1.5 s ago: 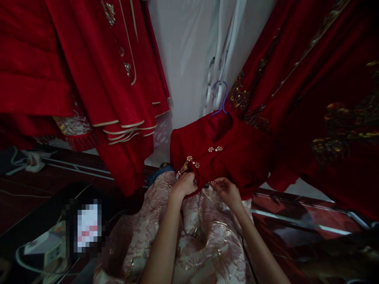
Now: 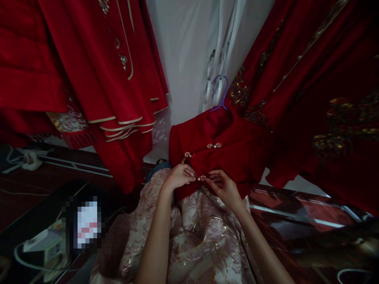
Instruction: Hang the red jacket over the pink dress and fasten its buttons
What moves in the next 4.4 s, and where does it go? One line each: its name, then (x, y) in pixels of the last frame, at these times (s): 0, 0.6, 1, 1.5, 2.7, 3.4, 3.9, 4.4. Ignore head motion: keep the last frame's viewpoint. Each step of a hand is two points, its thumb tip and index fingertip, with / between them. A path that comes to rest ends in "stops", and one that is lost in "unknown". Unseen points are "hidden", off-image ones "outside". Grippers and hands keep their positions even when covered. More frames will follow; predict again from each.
short red jacket with flower buttons: (216, 153) (217, 154) (217, 154) (217, 154) (229, 158) (225, 158) (218, 130) (218, 131)
left hand: (196, 180)/(195, 177) (203, 181)/(198, 179) (202, 182)/(196, 180) (203, 172)/(197, 168) (220, 152)/(220, 146) (216, 146)/(211, 145) unknown
right hand: (209, 178)/(210, 175) (210, 179)/(209, 176) (205, 182)/(205, 179) (207, 181)/(205, 180) (230, 208)/(227, 206) (233, 153)/(232, 150) (238, 129)/(248, 129) unknown

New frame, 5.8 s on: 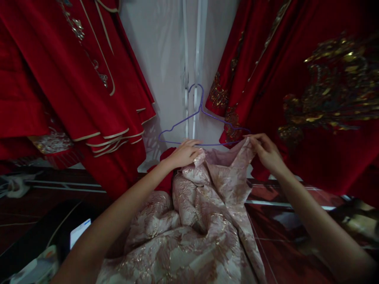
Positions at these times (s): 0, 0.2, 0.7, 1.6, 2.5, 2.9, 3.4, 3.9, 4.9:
short red jacket with flower buttons: (165, 181) (165, 181) (165, 181) (165, 181) (164, 176) (152, 155) (176, 154) (180, 143) (195, 142)
pink brocade dress: (192, 221) (194, 221) (193, 223) (188, 215) (189, 223) (190, 220) (190, 218) (182, 235) (182, 235)
left hand: (199, 152)/(201, 154) (203, 158)/(203, 160) (204, 161)/(203, 164) (156, 148)/(158, 149) (168, 167)/(169, 165) (171, 120)/(169, 122) (191, 116)/(191, 122) (184, 123)/(184, 128) (188, 132)/(187, 130)
right hand: (250, 141)/(247, 143) (270, 139)/(267, 139) (259, 129)/(256, 129) (240, 122)/(240, 126) (239, 123)/(240, 128) (236, 127)/(242, 132) (208, 133)/(211, 133) (207, 131)/(209, 127) (218, 147)/(221, 143)

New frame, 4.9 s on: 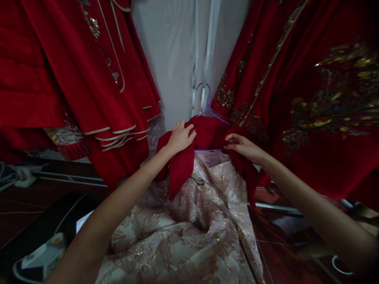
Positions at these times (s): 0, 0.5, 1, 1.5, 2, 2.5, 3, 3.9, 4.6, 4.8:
short red jacket with flower buttons: (203, 140) (206, 138) (209, 141) (209, 142) (208, 143) (208, 142) (210, 143) (211, 144) (210, 154) (209, 156)
left hand: (193, 131)/(193, 129) (203, 156)/(203, 149) (202, 151)/(198, 149) (202, 149)/(200, 147) (201, 153)/(201, 150) (204, 153)/(203, 152) (205, 154)/(205, 154) (207, 157)/(208, 153) (241, 183)/(238, 161) (237, 188)/(229, 164)
right hand: (223, 147)/(226, 143) (215, 148)/(218, 146) (207, 154)/(210, 145) (208, 151)/(208, 146) (205, 149)/(207, 144) (207, 149)/(207, 146) (208, 150)/(208, 144) (210, 156)/(210, 144) (241, 143)/(234, 143) (238, 144)/(234, 142)

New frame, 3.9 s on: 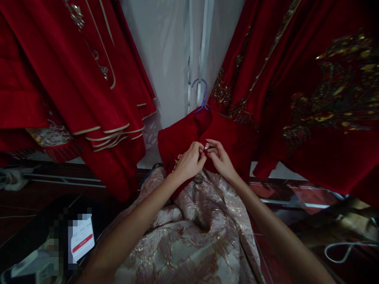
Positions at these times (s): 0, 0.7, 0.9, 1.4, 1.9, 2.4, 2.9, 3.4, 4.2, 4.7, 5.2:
short red jacket with flower buttons: (207, 142) (206, 153) (206, 154) (206, 153) (205, 153) (206, 153) (204, 156) (205, 153) (204, 151) (204, 154) (203, 150)
left hand: (204, 155)/(205, 151) (238, 182)/(235, 158) (234, 186)/(226, 162) (205, 167)/(206, 164) (198, 173)/(197, 171) (185, 161)/(180, 159) (185, 161)/(178, 160) (185, 161)/(182, 160) (188, 163)/(188, 160) (186, 166)/(184, 160) (187, 162)/(185, 156)
right hand: (207, 154)/(207, 142) (238, 140)/(231, 141) (235, 141)/(230, 139) (208, 180)/(213, 170) (202, 177)/(206, 170) (207, 177)/(210, 173) (208, 179)/(211, 174) (204, 180)/(201, 172) (208, 177)/(205, 173) (206, 181)/(205, 175) (192, 159)/(190, 157)

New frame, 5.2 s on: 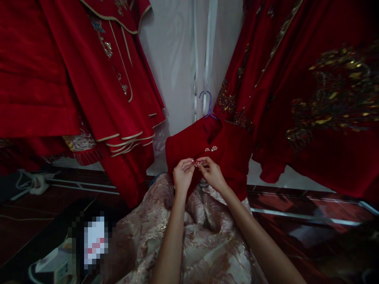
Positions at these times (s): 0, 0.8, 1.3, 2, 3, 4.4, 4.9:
left hand: (195, 165)/(193, 160) (197, 168)/(196, 163) (197, 167)/(194, 164) (194, 169)/(193, 166) (195, 186)/(196, 180) (194, 182)/(195, 183) (199, 185)/(197, 183)
right hand: (199, 163)/(198, 161) (201, 165)/(201, 162) (199, 164)/(200, 162) (199, 167)/(200, 165) (219, 183)/(219, 179) (202, 185)/(201, 184) (199, 182)/(200, 181)

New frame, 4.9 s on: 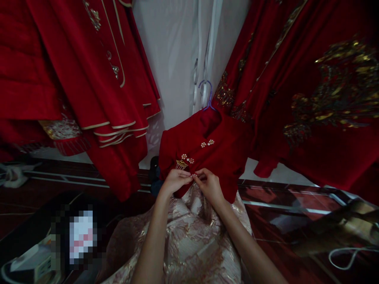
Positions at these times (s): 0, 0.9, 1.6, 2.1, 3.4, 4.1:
short red jacket with flower buttons: (205, 151) (206, 149) (206, 150) (207, 150) (209, 151) (215, 152)
left hand: (194, 178)/(192, 176) (186, 180)/(187, 173) (198, 178)/(193, 178) (185, 161)/(188, 163) (193, 157)/(194, 158) (214, 144)/(213, 142)
right hand: (195, 175)/(195, 174) (197, 178)/(200, 170) (201, 180)/(200, 173) (211, 180)/(210, 178) (221, 182)/(220, 181) (232, 192)/(233, 188)

